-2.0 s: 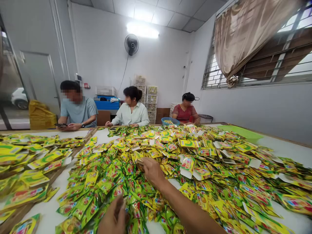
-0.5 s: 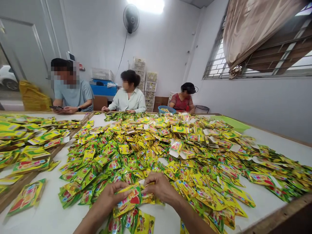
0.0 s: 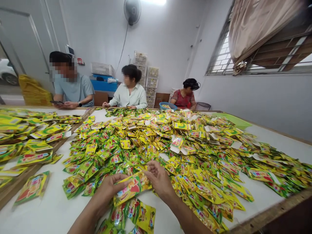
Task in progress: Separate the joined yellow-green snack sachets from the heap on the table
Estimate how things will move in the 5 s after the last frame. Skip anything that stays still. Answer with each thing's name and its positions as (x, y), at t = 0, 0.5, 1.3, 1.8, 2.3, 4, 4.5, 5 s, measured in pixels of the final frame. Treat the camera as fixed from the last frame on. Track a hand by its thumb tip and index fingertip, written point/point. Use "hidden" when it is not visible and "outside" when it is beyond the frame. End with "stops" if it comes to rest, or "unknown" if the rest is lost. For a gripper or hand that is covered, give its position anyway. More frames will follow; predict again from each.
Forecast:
yellow-green watermelon snack box: (129, 189) (121, 181) (129, 190) (127, 189) (130, 190) outside hidden hidden
yellow-green watermelon snack box: (33, 187) (33, 187) (33, 187) (33, 187) (33, 187) (33, 187) (44, 183) (32, 159)
small yellow sachet: (144, 180) (135, 169) hidden hidden hidden hidden hidden hidden
left hand: (132, 181)/(132, 182) (124, 173)/(122, 174) (134, 181)/(133, 185) (132, 178)/(132, 179) (136, 182)/(137, 180) (25, 168)/(12, 170) (37, 192)/(36, 181) (79, 173)/(79, 173)
right hand: (145, 173)/(146, 170) (138, 198)/(140, 192) (150, 172)/(153, 173) (147, 172)/(152, 175) (145, 177)/(146, 181) unknown

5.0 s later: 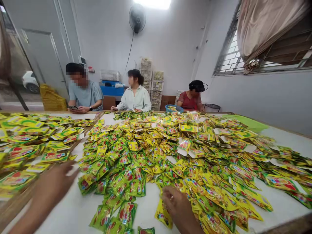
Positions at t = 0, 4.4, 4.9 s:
left hand: (92, 171)/(92, 172) (146, 153)/(142, 137) unknown

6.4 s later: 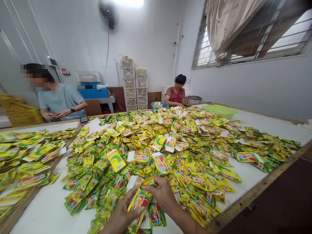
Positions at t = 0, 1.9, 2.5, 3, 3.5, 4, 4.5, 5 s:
yellow-green watermelon snack box: (160, 163) (159, 165) (137, 206) (135, 207) (133, 218) (132, 212) (134, 217) (134, 217)
small green sachet: hidden hidden hidden (156, 177) (148, 200) (145, 192) hidden hidden
small yellow sachet: hidden hidden hidden hidden hidden (160, 178) (150, 197) (149, 199)
left hand: (142, 207)/(141, 186) (124, 182)/(124, 182) (143, 210)/(138, 201) (139, 200)/(140, 193) (142, 204)/(144, 201) (137, 199)/(136, 193) (141, 203)/(140, 197) (141, 203)/(142, 196)
right hand: (144, 186)/(145, 187) (156, 173)/(161, 160) (160, 180)/(152, 171) (158, 172)/(159, 178) (153, 188)/(152, 194) (162, 178)/(159, 176) (154, 191)/(152, 198) (150, 194)/(153, 200)

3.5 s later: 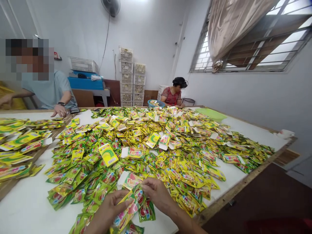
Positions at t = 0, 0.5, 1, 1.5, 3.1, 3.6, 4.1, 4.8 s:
yellow-green watermelon snack box: (125, 212) (123, 206) (126, 210) (126, 211) hidden hidden hidden hidden
yellow-green watermelon snack box: (133, 153) (133, 153) (133, 153) (133, 153) (133, 151) (127, 173) (121, 185) (126, 201)
small green sachet: (140, 194) (137, 187) hidden hidden hidden hidden hidden hidden
small yellow sachet: hidden (153, 174) (142, 192) (141, 194) hidden hidden hidden hidden
small yellow sachet: hidden hidden hidden hidden hidden hidden (145, 173) (147, 183)
left hand: (135, 198)/(136, 196) (130, 193)/(128, 187) (134, 197)/(133, 191) (134, 198)/(134, 191) unknown
right hand: (145, 183)/(144, 189) (155, 174)/(152, 172) (147, 186)/(145, 192) (142, 189)/(145, 195) (135, 162)/(135, 146) (142, 185)/(137, 168) (145, 170)/(145, 171) (157, 177)/(156, 173)

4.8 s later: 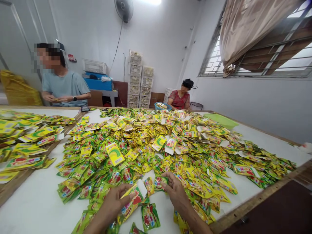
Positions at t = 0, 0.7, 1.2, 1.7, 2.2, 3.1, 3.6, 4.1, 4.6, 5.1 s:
yellow-green watermelon snack box: (131, 203) (128, 200) (127, 202) (128, 203) (127, 201) (128, 192) hidden hidden hidden hidden
small green sachet: (160, 183) (142, 183) (139, 185) hidden hidden hidden hidden hidden hidden hidden
small yellow sachet: (149, 187) (149, 187) (159, 182) (143, 192) (139, 188) hidden hidden hidden hidden hidden
yellow-green watermelon snack box: (159, 143) (159, 143) (159, 143) (159, 143) (159, 143) (159, 143) (159, 143) (159, 143) (162, 142) (142, 157)
small yellow sachet: hidden hidden hidden hidden hidden hidden hidden hidden (186, 150) (172, 156)
left hand: (139, 193)/(140, 190) (134, 188)/(135, 186) (135, 188)/(131, 189) (138, 193)/(137, 191) (135, 190)/(134, 188) (135, 193)/(136, 194) unknown
right hand: (161, 182)/(161, 177) (155, 191)/(150, 178) (159, 178)/(156, 174) (146, 188)/(144, 187) (142, 188)/(144, 188) (135, 180)/(131, 179) (127, 156)/(128, 149) (153, 164)/(150, 162) (172, 153)/(171, 147) unknown

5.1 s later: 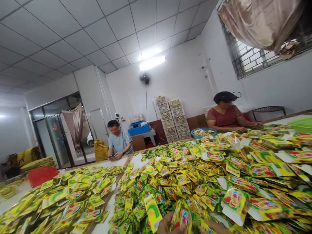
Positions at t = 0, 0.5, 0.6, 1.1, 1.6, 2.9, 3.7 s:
yellow-green watermelon snack box: (181, 220) outside outside outside outside outside outside
small yellow sachet: (211, 225) outside outside outside outside stops

